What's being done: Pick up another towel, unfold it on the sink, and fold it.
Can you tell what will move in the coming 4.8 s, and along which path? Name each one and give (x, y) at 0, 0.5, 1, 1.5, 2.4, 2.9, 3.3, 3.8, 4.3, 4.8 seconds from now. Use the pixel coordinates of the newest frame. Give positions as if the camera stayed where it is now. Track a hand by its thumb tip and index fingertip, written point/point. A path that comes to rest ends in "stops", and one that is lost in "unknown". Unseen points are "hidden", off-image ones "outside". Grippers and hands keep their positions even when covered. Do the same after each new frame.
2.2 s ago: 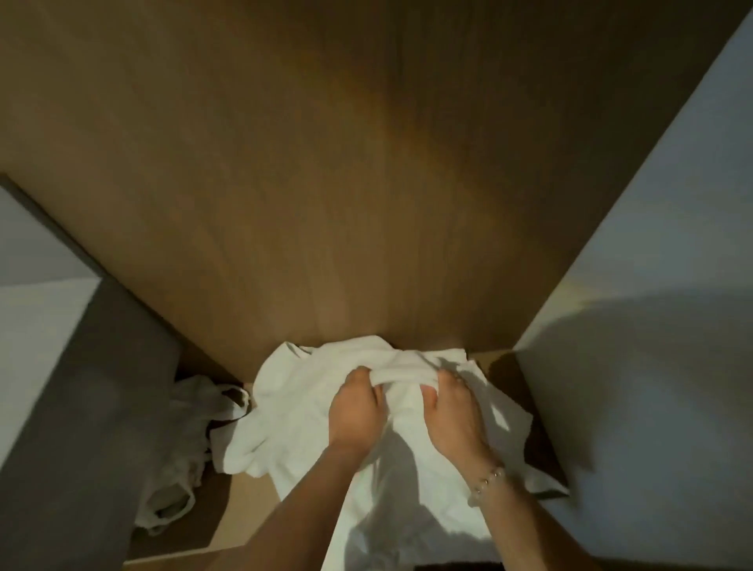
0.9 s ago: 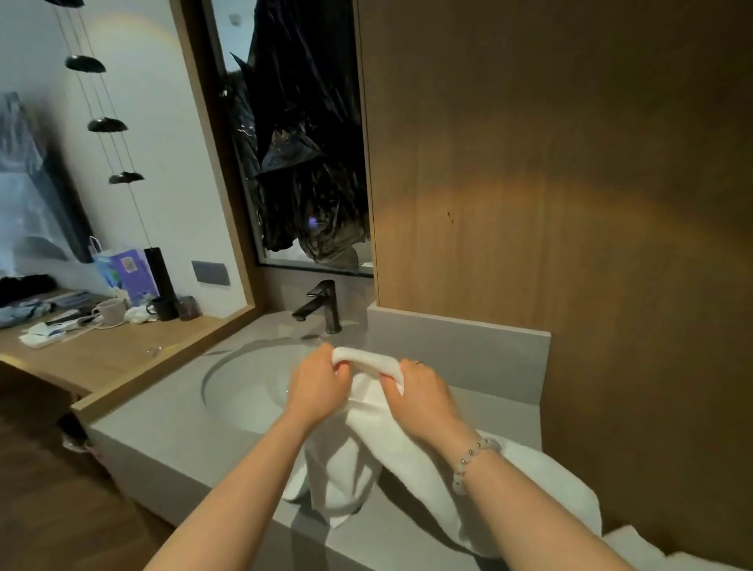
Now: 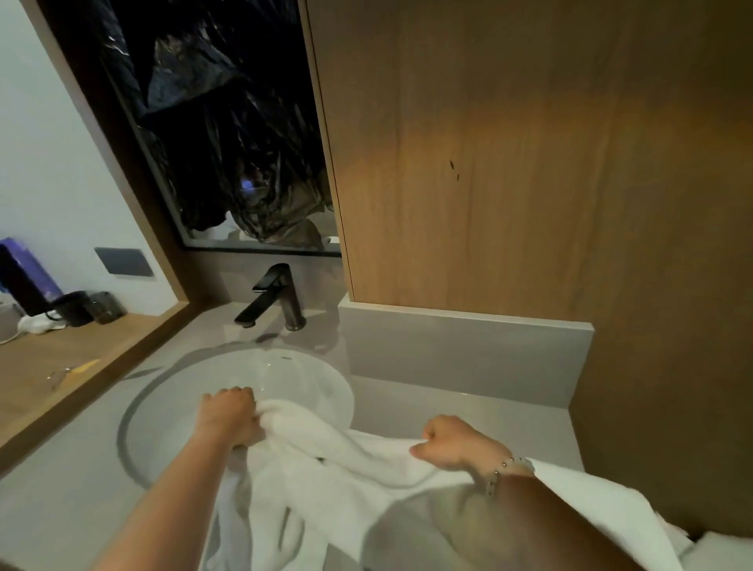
white bath towel: (394, 500) (408, 500) (414, 491) (432, 471) (439, 470) (421, 487) (417, 483) (419, 516) (435, 529) (420, 500)
left hand: (263, 413)/(251, 398) (353, 400)/(355, 399) (400, 432)/(409, 432) (388, 356)/(390, 373) (499, 429)/(489, 420) (522, 532)/(495, 453) outside/(478, 485) outside outside (538, 513)/(525, 514)
right hand: (409, 448)/(428, 450) (391, 429)/(389, 423) (395, 436)/(429, 438) (490, 426)/(504, 418) (556, 423)/(561, 424) (525, 449)/(506, 410) (513, 455)/(523, 413) (510, 533)/(515, 485) (536, 566)/(542, 510) (580, 475)/(568, 492)

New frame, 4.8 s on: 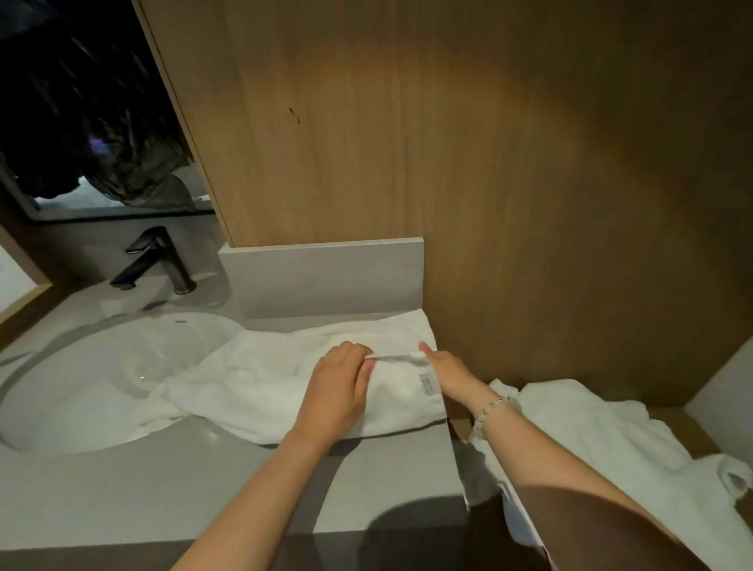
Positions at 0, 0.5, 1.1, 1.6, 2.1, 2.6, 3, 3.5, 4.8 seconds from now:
white bath towel: (300, 383) (306, 367) (308, 363) (306, 363) (303, 366) (303, 366) (306, 366) (305, 372) (318, 379)
left hand: (371, 355)/(371, 366) (380, 302)/(377, 313) (382, 303)/(380, 309) (378, 302)/(377, 306) (418, 342)/(413, 342) (420, 319)/(409, 327) (411, 307)/(406, 318) (414, 312)/(408, 323) (385, 324)/(368, 333)
right hand: (416, 342)/(416, 361) (429, 315)/(422, 345) (409, 308)/(426, 298) (412, 300)/(417, 307) (418, 315)/(426, 322) (425, 327)/(428, 326) (430, 362)/(433, 374) (443, 389)/(450, 400) (429, 330)/(434, 331)

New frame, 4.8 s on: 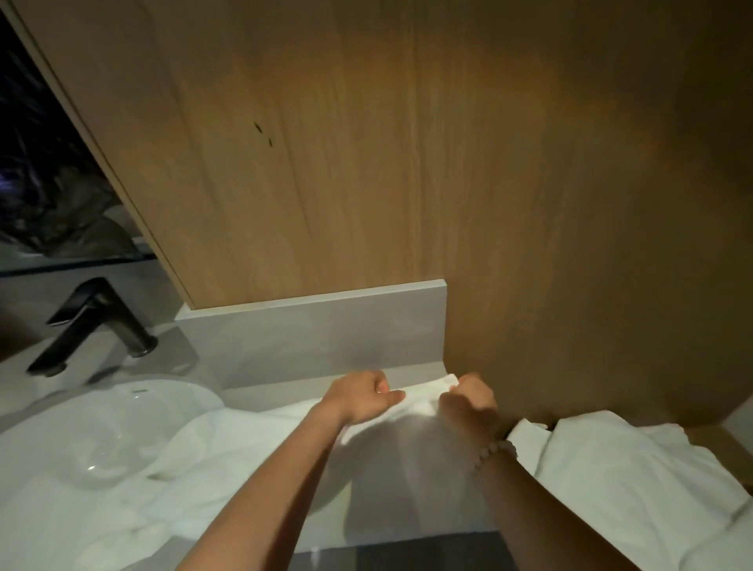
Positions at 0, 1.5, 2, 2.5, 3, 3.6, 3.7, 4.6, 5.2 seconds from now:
white bath towel: (324, 471) (314, 465) (310, 464) (311, 467) (321, 454) (334, 446) (330, 448) (334, 452) (340, 457)
left hand: (404, 388)/(382, 402) (331, 388)/(301, 407) (281, 403)/(260, 428) (278, 416)/(268, 406) (348, 508)/(345, 516) (374, 525)/(376, 501) (365, 520)/(351, 509) (396, 497)/(420, 518) (297, 519)/(325, 511)
right hand: (459, 390)/(463, 388) (367, 409)/(357, 391) (337, 438)/(354, 421) (346, 394)/(348, 380) (356, 384)/(357, 386) (371, 382)/(376, 379) (370, 387)/(378, 390) (375, 395)/(387, 393) (360, 383)/(369, 376)

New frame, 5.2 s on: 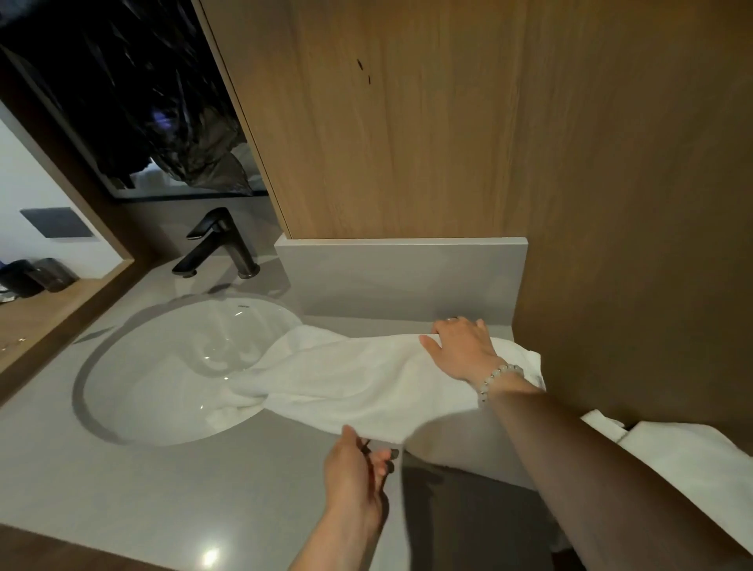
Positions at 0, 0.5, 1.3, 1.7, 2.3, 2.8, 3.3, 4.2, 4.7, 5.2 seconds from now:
white bath towel: (394, 389) (391, 398) (381, 397) (387, 408) (388, 412) (389, 429) (405, 416) (388, 425) (383, 420) (339, 442)
left hand: (351, 425)/(375, 426) (358, 448)/(368, 464) (288, 438)/(303, 448) (284, 431)/(286, 436) (249, 433)/(247, 441) (255, 482)/(249, 509) (239, 424)/(227, 454) (148, 425)/(155, 460) (158, 429)/(155, 447) (124, 512)/(132, 519)
right hand: (422, 330)/(433, 327) (409, 331)/(418, 329) (367, 320)/(377, 324) (344, 331)/(358, 325) (316, 347)/(333, 346) (332, 359)/(351, 355) (271, 363)/(292, 370) (276, 342)/(303, 357) (292, 365)/(293, 355) (288, 387)/(288, 387)

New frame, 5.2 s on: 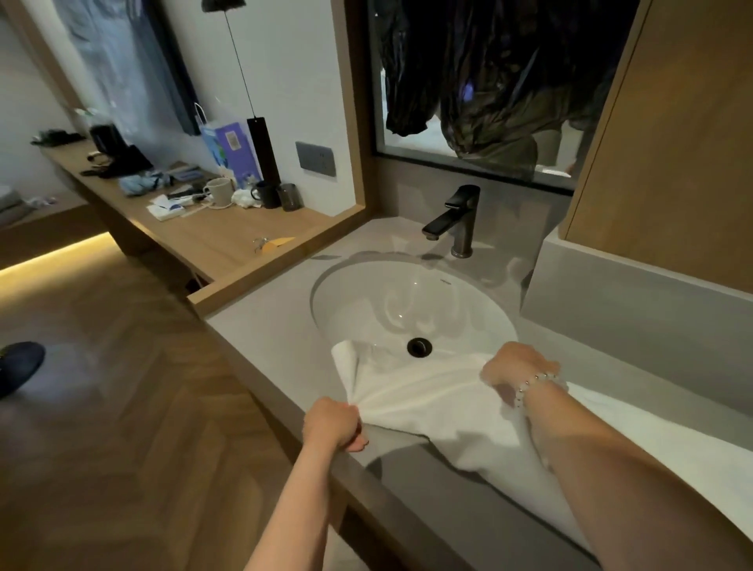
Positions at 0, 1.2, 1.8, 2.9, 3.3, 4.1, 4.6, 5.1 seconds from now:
white bath towel: (559, 465) (491, 463) (489, 461) (497, 466) (494, 468) (487, 462) (514, 462) (473, 457)
left hand: (346, 413)/(355, 424) (273, 401)/(268, 413) (254, 389)/(239, 391) (466, 371)/(451, 382) (465, 368)/(450, 367) (565, 500)/(539, 467) (338, 337)/(317, 334) (309, 322)/(307, 333)
right hand: (502, 381)/(502, 381) (423, 353)/(435, 369) (423, 354)/(430, 362) (528, 396)/(558, 410) (578, 392)/(606, 430) (657, 405)/(662, 442) (522, 413)/(532, 408) (385, 386)/(427, 360)

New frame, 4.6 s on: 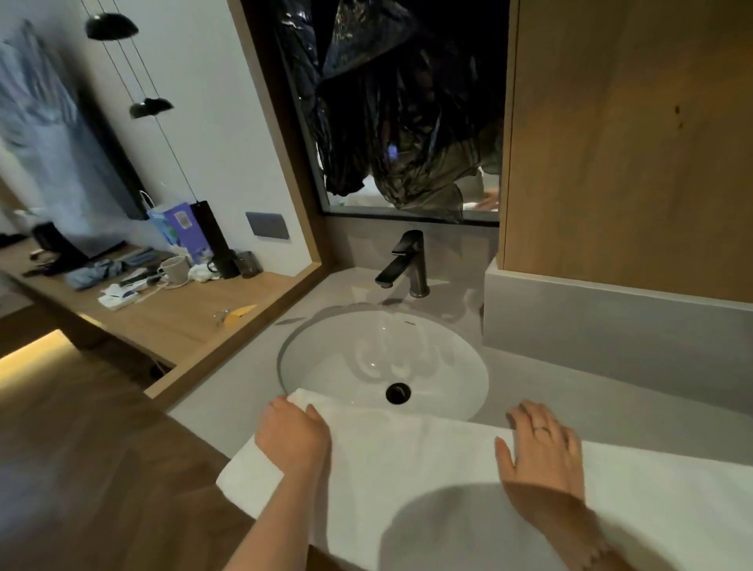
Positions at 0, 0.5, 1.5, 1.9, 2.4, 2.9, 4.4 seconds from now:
white bath towel: (506, 500) (463, 506) (438, 541) (414, 528) (433, 543) (485, 549) hidden
left hand: (308, 404)/(286, 405) (276, 394)/(277, 405) (329, 414)/(324, 391) (452, 483)/(431, 427) (438, 475)/(409, 418) (649, 553)/(610, 467) outside
right hand: (502, 446)/(512, 436) (363, 447)/(401, 410) (382, 458)/(405, 424) (612, 570)/(686, 561) outside outside outside

